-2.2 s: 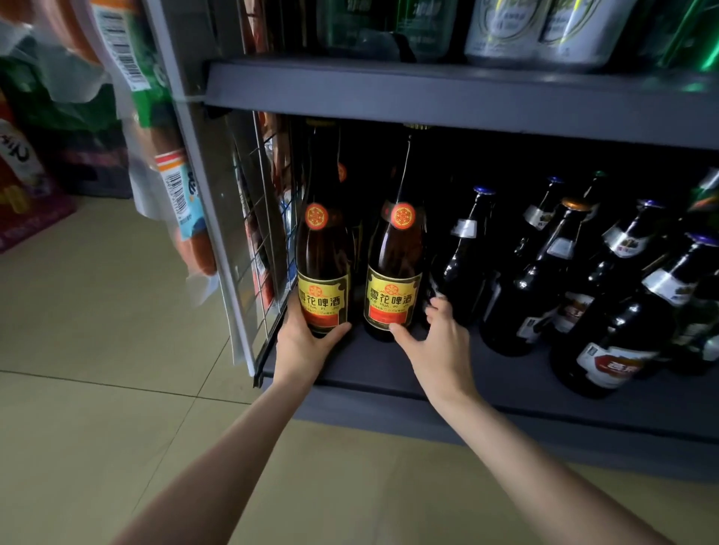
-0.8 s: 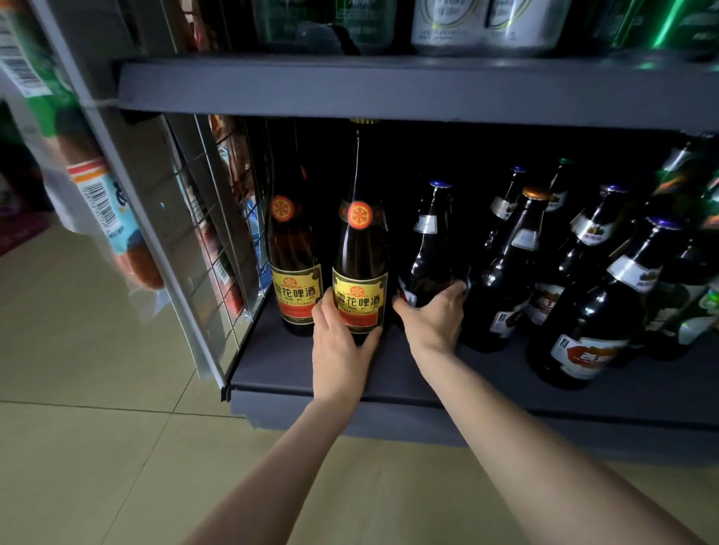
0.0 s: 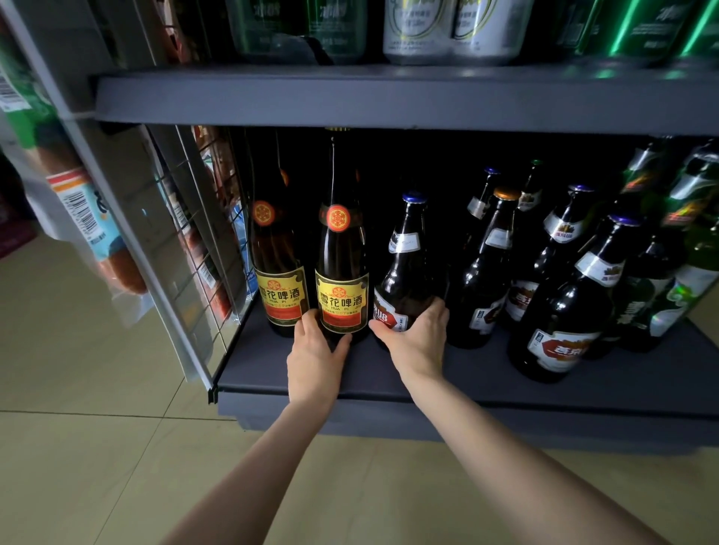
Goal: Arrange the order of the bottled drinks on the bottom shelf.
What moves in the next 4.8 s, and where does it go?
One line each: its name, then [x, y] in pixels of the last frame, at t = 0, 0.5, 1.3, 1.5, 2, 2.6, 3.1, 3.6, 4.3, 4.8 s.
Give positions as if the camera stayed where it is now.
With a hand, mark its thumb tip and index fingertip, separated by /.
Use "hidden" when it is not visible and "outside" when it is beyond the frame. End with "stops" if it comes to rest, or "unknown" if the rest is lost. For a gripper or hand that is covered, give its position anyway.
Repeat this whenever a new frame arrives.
brown beer bottle with blue cap: [404, 281] [376, 311] [321, 319] [303, 314] [298, 307] [303, 305] [305, 309] stops
brown beer bottle with dark cap: hidden hidden [406, 240] [406, 240] [408, 235] [411, 224] [410, 246] [406, 245] [405, 242] [399, 235]
left hand: [347, 330]/[315, 309] [347, 330]/[346, 315] [353, 363]/[314, 305] [346, 352]/[290, 300] [342, 350]/[285, 297] [346, 354]/[294, 301] [344, 353]/[291, 300] stops
right hand: [372, 321]/[422, 295] [352, 370]/[375, 313] [372, 335]/[390, 292] [379, 272]/[417, 251] [387, 259]/[429, 242] [390, 258]/[431, 242] [380, 290]/[428, 264] [378, 285]/[428, 263] [384, 282]/[434, 262] [389, 281]/[429, 261]

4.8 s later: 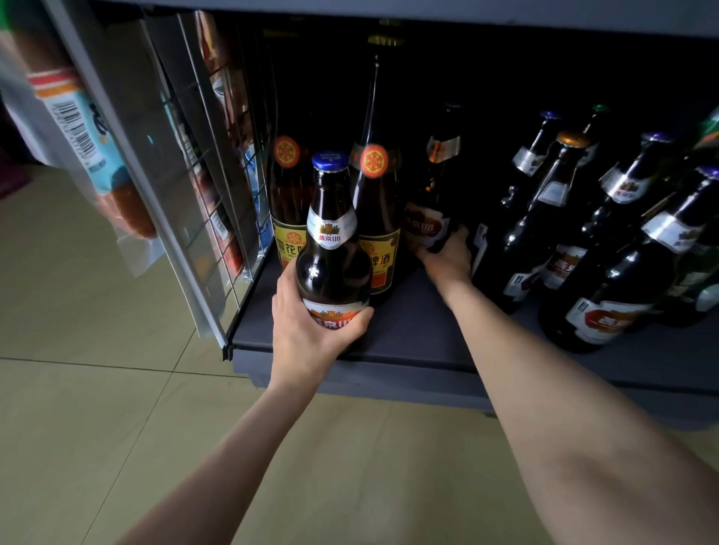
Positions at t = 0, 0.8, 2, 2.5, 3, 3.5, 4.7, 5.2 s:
brown beer bottle with blue cap: [333, 266] [333, 267] [440, 238] [436, 234] stops
brown beer bottle with dark cap: [433, 189] [524, 108] stops
left hand: [372, 311]/[309, 257] [378, 310]/[313, 259] [462, 303]/[414, 260] [458, 292]/[414, 271] stops
right hand: [413, 241]/[457, 221] [413, 255]/[453, 232] [476, 287]/[526, 260] [472, 295]/[525, 264] [462, 286]/[521, 273] [464, 283]/[523, 271] [468, 285]/[519, 262] [467, 280]/[525, 265]

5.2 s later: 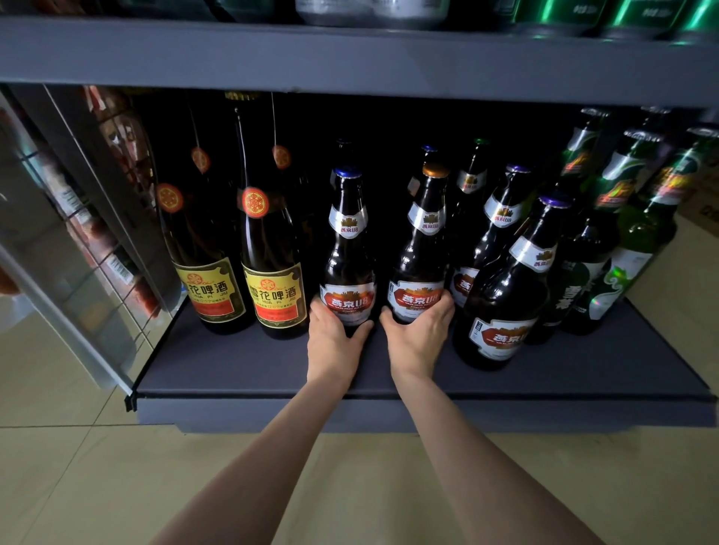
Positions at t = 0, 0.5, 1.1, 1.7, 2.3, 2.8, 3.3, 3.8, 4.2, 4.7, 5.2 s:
brown beer bottle with blue cap: [348, 260] [351, 257] [351, 252] [349, 248] [348, 246] [347, 245] [347, 243] [346, 235] [344, 230] [330, 221] [330, 221]
brown beer bottle with orange cap: [420, 257] [420, 255] [418, 252] [415, 248] [415, 245] [414, 244] [414, 242] [413, 236] [412, 229] stops
left hand: [370, 320]/[328, 297] [370, 318]/[328, 295] [370, 314]/[328, 292] [369, 308]/[328, 289] [367, 305]/[328, 288] [367, 304]/[326, 286] [365, 300]/[326, 283] [363, 292]/[331, 279] [361, 286]/[335, 276] [357, 305]/[318, 280] [355, 340]/[339, 298]
right hand: [383, 306]/[437, 286] [384, 303]/[437, 283] [384, 302]/[436, 280] [383, 295]/[436, 276] [383, 291]/[435, 272] [382, 290]/[435, 270] [382, 288]/[435, 269] [380, 283]/[433, 264] [382, 275]/[432, 258] [390, 298]/[429, 276] [467, 349]/[521, 324]

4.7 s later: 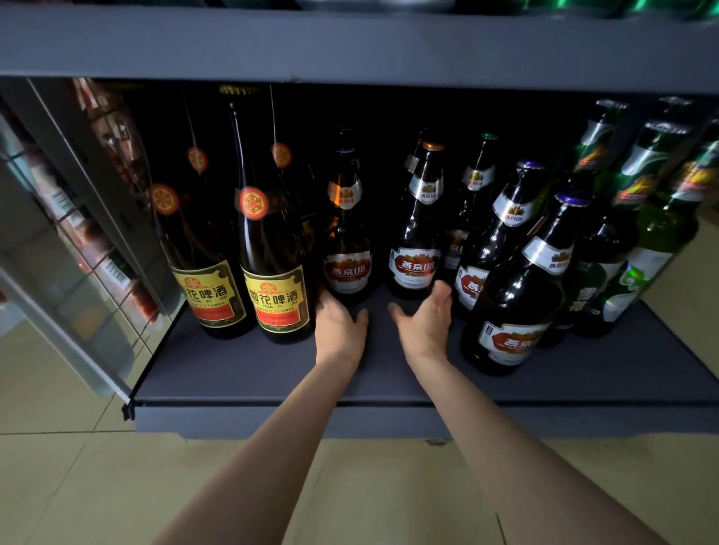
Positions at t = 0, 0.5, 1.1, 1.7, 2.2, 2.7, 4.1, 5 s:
brown beer bottle with purple cap: [522, 296] [521, 293] [399, 286] [353, 272] [347, 270] [344, 266] stops
left hand: [361, 307]/[321, 282] [360, 344]/[342, 300] [306, 328]/[252, 318] [310, 318]/[251, 310] [309, 319]/[251, 309] [308, 319]/[249, 308] [354, 326]/[314, 321] [353, 328]/[313, 321]
right hand: [395, 300]/[435, 276] [477, 354]/[533, 327] [360, 343]/[413, 307] [324, 336]/[373, 293] [320, 329]/[370, 290] [316, 321]/[369, 285] [403, 278]/[435, 266] [454, 285]/[512, 274]

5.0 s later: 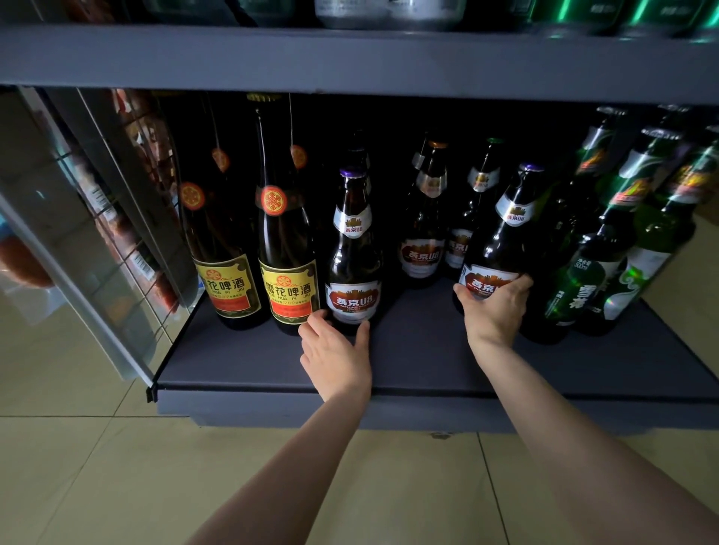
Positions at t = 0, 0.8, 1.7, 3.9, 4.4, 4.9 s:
brown beer bottle with purple cap: [499, 248] [444, 256] [434, 264] [426, 268] stops
left hand: [362, 321]/[324, 314] [361, 320]/[324, 315] [373, 345]/[358, 326] [443, 329]/[402, 287] stops
right hand: [459, 283]/[515, 273] [407, 294]/[461, 276] [399, 310]/[450, 284] unknown

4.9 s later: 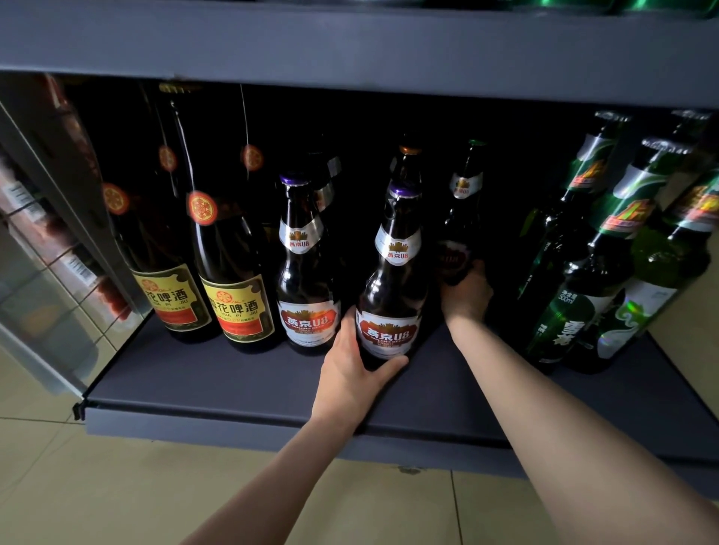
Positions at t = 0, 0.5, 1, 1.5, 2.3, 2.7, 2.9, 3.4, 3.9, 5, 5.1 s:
brown beer bottle with green cap: [457, 225] [457, 225] [467, 265] [467, 288] stops
green beer bottle with white and green label: [658, 270] [658, 270] [658, 270] [658, 270] [658, 270] [658, 270] [658, 270] [658, 270] [658, 270] [599, 262] [595, 261]
left hand: [407, 358]/[369, 305] [406, 357]/[368, 304] [406, 354]/[366, 308] [403, 353]/[367, 318] [403, 343]/[359, 308] [404, 345]/[363, 309] [404, 345]/[360, 305] [389, 354]/[357, 320] [421, 390]/[417, 353] [567, 358]/[504, 317] [564, 354]/[503, 320]
right hand: [440, 272]/[468, 261] [440, 270]/[470, 258] [424, 314]/[473, 300] [422, 340]/[472, 318] [419, 346]/[468, 323] [423, 351]/[468, 323] [420, 349]/[469, 319] [421, 346]/[473, 320] [482, 400]/[507, 362] [567, 342]/[608, 317] [563, 341]/[601, 317]

